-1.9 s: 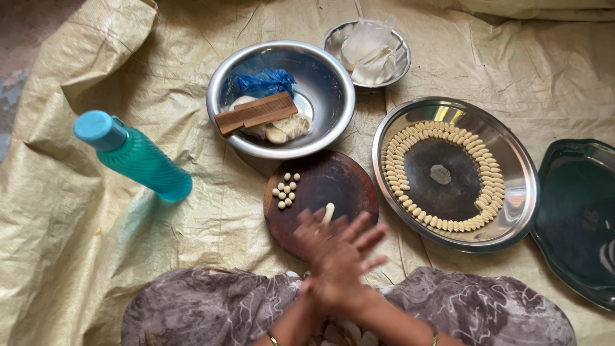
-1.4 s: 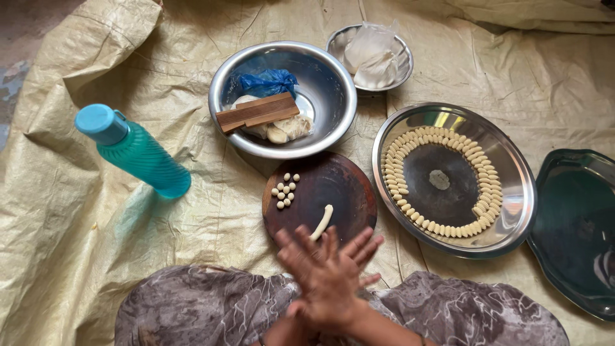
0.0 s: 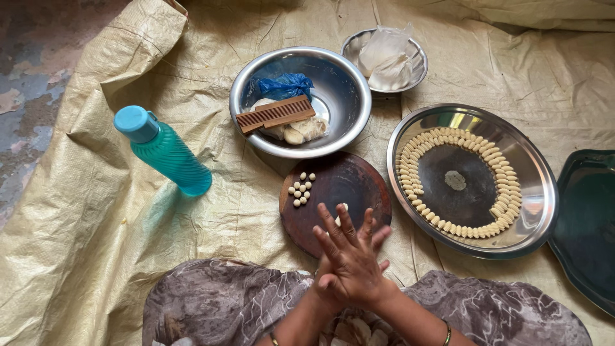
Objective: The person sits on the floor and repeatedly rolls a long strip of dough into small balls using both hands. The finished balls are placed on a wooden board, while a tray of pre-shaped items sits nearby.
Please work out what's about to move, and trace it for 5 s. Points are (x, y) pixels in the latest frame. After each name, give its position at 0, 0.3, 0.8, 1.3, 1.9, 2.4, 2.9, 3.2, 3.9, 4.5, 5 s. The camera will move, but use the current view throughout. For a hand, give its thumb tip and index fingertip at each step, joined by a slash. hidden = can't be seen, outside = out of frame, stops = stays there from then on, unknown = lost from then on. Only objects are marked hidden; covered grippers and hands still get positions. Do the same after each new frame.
long dough strip: (339, 218) (339, 218) (339, 218) (339, 218) (339, 218) (339, 218) (339, 218) (343, 207) (337, 252) (371, 256) (400, 252)
left hand: (308, 233)/(349, 196) (311, 224)/(343, 216) (303, 204)/(313, 206) (290, 204)/(286, 192) (284, 206)/(287, 196) (283, 205)/(284, 193) (303, 195)/(294, 187) (353, 226)/(338, 201) (319, 210)/(333, 189) (350, 245)/(357, 206) (384, 269)/(386, 221)
right hand: (319, 281)/(312, 225) (335, 241)/(332, 204) (372, 200)/(362, 186) (361, 204)/(349, 201) (352, 210)/(348, 204) (347, 214)/(348, 204) (359, 204)/(358, 196) (358, 203)/(357, 195) (340, 256)/(349, 220) (380, 238)/(383, 198) (427, 214)/(432, 178)

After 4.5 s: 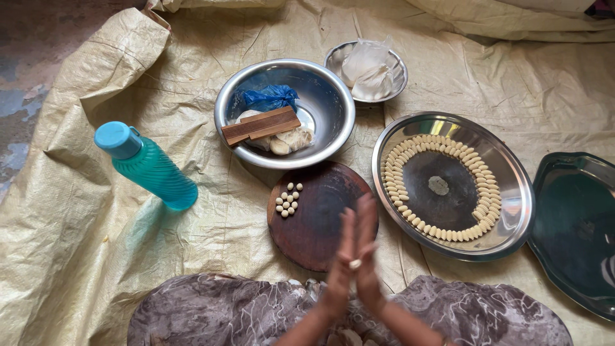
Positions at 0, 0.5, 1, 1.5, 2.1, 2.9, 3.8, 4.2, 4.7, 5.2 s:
long dough strip: (355, 264) (383, 257) (349, 255) (303, 276) (307, 282) (314, 291) (334, 232) (336, 236) (339, 241) (319, 216)
small dough ball: hidden hidden hidden hidden hidden hidden hidden hidden (344, 240) (372, 203)
left hand: (337, 253)/(343, 212) (371, 276)/(372, 227) (329, 243)/(351, 212) (285, 221)/(305, 191) (309, 241)/(318, 191) (308, 238)/(324, 197) (336, 232)/(341, 239) (333, 236)/(340, 243) (337, 243)/(340, 246) (321, 219)/(314, 204)
right hand: (366, 244)/(368, 204) (411, 218)/(414, 181) (341, 240)/(369, 204) (305, 294)/(316, 243) (330, 302)/(320, 240) (310, 307)/(319, 251) (343, 238)/(333, 221) (335, 244)/(331, 233) (342, 243)/(341, 238) (371, 208)/(369, 203)

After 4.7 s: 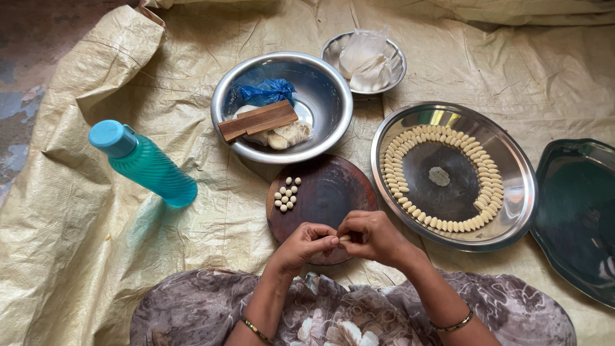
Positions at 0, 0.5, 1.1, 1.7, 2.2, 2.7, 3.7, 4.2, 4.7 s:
long dough strip: (339, 239) (320, 215) (317, 218) (314, 221) stops
small dough ball: (345, 237) (373, 201) (321, 240) hidden hidden hidden hidden hidden hidden
left hand: (338, 241)/(341, 244) (323, 217)/(315, 202) (304, 208)/(332, 194) (288, 223)/(328, 200) (287, 226)/(325, 204) (307, 225)/(345, 202) (306, 243)/(351, 217) (297, 274)/(338, 228) (306, 225)/(354, 206)
right hand: (344, 241)/(342, 236) (373, 205)/(370, 201) (337, 228)/(339, 221) (310, 262)/(307, 219) (309, 292)/(309, 229) (303, 327)/(293, 273) (293, 337)/(278, 283) (300, 323)/(286, 268) (300, 316)/(285, 263)

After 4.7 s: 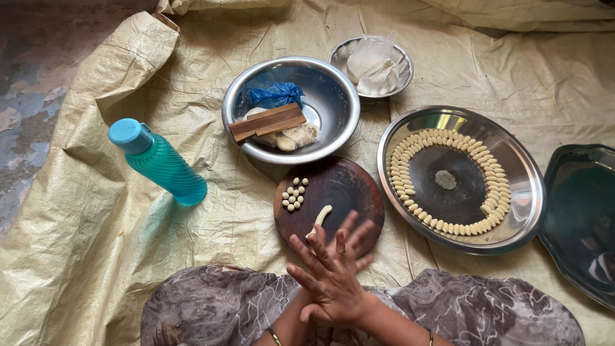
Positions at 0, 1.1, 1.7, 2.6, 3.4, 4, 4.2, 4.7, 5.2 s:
long dough strip: (320, 220) (320, 220) (320, 220) (320, 220) (339, 212) (332, 238) (368, 231) (318, 253) (356, 240)
small dough ball: hidden hidden (282, 211) (289, 194) (287, 199) stops
left hand: (313, 223)/(360, 207) (287, 208)/(292, 203) (278, 200)/(290, 204) (291, 203)/(290, 194) (344, 218)/(343, 213) (316, 215)/(335, 187) (347, 241)/(362, 206) (300, 213)/(324, 184) (343, 237)/(357, 207)
right hand: (306, 310)/(293, 258) (346, 216)/(356, 198) (333, 229)/(341, 210) (331, 224)/(337, 209) (361, 196)/(355, 192) (342, 240)/(347, 204) (389, 201)/(393, 171) (320, 272)/(327, 225) (370, 223)/(377, 186)

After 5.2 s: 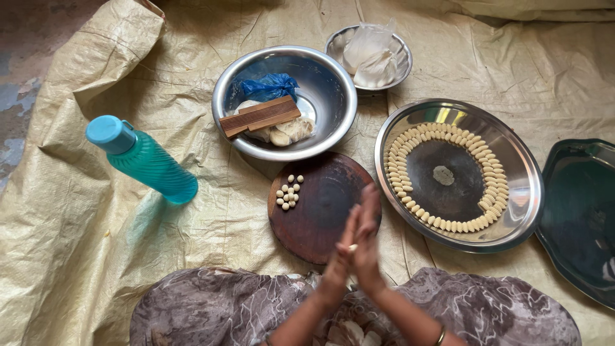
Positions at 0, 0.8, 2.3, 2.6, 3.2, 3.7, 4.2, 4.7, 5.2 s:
long dough strip: (352, 248) (341, 245) (323, 213) (319, 217) (316, 225) stops
left hand: (338, 243)/(352, 209) (339, 231)/(349, 232) (318, 217)/(323, 205) (328, 206)/(328, 200) (341, 225)/(354, 202) (322, 256)/(350, 212) (315, 236)/(347, 215) (290, 232)/(339, 215) (293, 240)/(333, 217)
right hand: (366, 228)/(374, 187) (362, 196)/(354, 186) (354, 213)/(349, 204) (346, 217)/(347, 214) (326, 227)/(327, 205) (322, 269)/(316, 217) (327, 269)/(318, 221) (313, 282)/(300, 235) (315, 304)/(304, 252)

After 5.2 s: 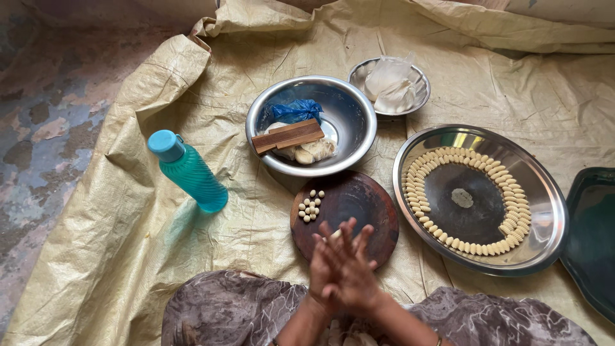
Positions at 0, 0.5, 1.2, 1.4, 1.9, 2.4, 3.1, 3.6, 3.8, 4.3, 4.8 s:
small dough piece: hidden hidden hidden hidden hidden hidden hidden hidden hidden (349, 238) (361, 218)
left hand: (310, 241)/(347, 223) (322, 243)/(352, 227) (333, 239)/(339, 237) (311, 224)/(313, 224) (304, 225)/(295, 209) (300, 225)/(293, 209) (341, 227)/(338, 222) (344, 235)/(345, 241) (344, 236)/(342, 243) (344, 237)/(342, 240) (334, 226)/(331, 216)
right hand: (326, 293)/(317, 245) (323, 293)/(313, 239) (361, 220)/(372, 201) (353, 229)/(361, 213) (347, 235)/(353, 221) (349, 236)/(354, 221) (356, 230)/(355, 215) (344, 242)/(340, 229) (344, 240)/(341, 232) (347, 240)/(346, 235) (360, 223)/(360, 215)

